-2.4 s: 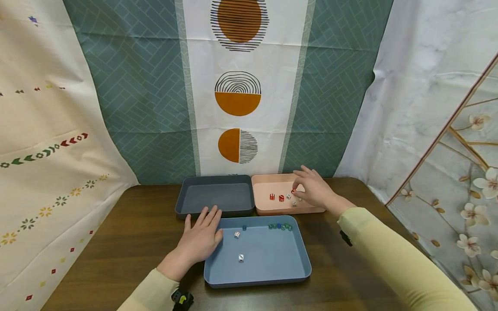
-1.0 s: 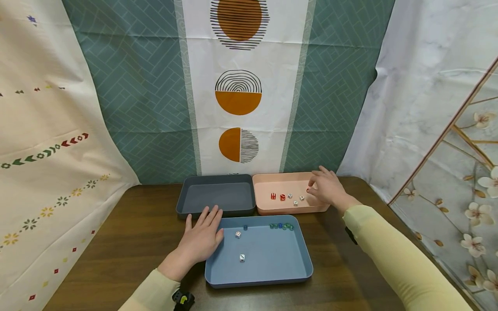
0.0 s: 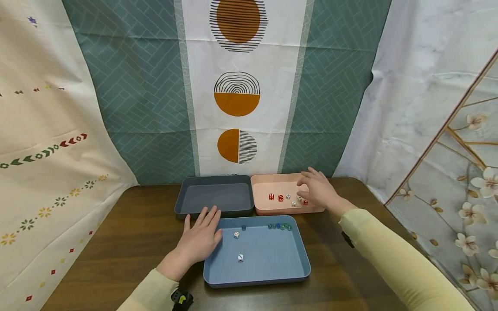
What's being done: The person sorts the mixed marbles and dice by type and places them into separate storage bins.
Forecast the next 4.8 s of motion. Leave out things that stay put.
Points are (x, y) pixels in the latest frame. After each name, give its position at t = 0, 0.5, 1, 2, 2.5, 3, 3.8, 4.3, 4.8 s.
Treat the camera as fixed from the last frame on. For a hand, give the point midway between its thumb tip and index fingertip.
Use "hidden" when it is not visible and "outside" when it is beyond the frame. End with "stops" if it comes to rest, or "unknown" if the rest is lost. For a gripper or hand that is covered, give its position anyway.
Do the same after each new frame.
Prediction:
right hand: (296, 190) (280, 195) (267, 202) (247, 219) (240, 226) (237, 231) (235, 235) (236, 238) (235, 240)

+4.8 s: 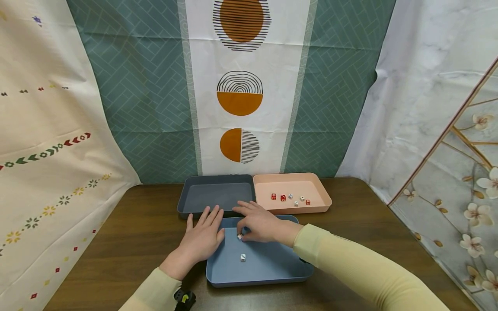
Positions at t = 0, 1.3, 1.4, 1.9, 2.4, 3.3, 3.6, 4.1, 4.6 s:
white die: (240, 236) (251, 222) (254, 219) (261, 211) (272, 204) (293, 194) (299, 193) (303, 194) (301, 201)
right hand: (238, 239) (250, 224) (253, 222) (261, 213) (272, 206) (292, 196) (298, 195) stops

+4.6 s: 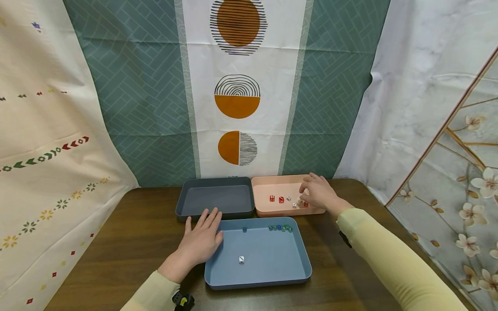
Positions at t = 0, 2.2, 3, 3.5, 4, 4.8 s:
right hand: (299, 196) (268, 215) (253, 231) (244, 244) (239, 255) (238, 261)

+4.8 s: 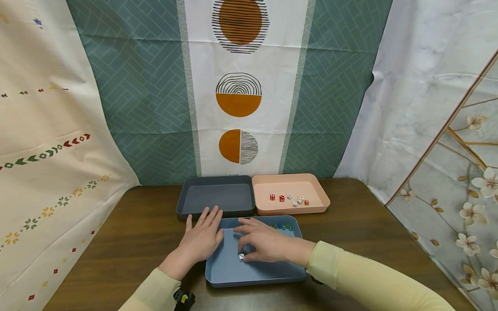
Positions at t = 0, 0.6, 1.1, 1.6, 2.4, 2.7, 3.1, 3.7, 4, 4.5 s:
white die: (241, 257) (241, 257) (241, 257) (242, 253) (256, 228) (266, 217) (277, 205) (286, 198) (288, 195) (290, 195)
right hand: (239, 259) (240, 260) (240, 260) (241, 255) (255, 230) (265, 219) (277, 207) (285, 200) (288, 198) (290, 198)

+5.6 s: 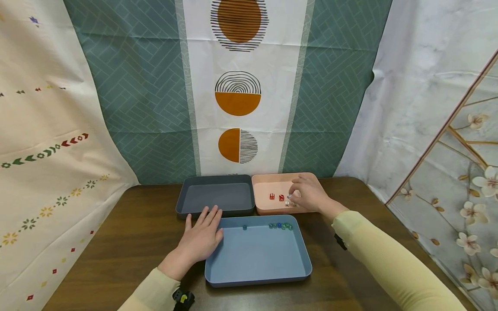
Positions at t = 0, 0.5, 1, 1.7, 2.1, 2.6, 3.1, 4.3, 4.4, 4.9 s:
light blue tray: (258, 251) (258, 251) (258, 251) (254, 250) (250, 251) stops
right hand: (289, 197) (289, 200) (287, 205) (284, 217) (281, 219) stops

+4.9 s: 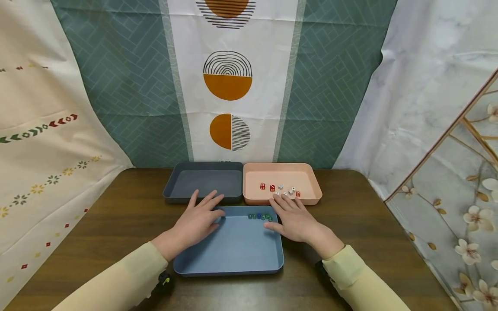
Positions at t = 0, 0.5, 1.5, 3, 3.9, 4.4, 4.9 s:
dark blue-green glass marble: (223, 218) (221, 216) (215, 205) (208, 176) hidden hidden hidden
left hand: (218, 222) (216, 219) (213, 210) (207, 180) (207, 174) stops

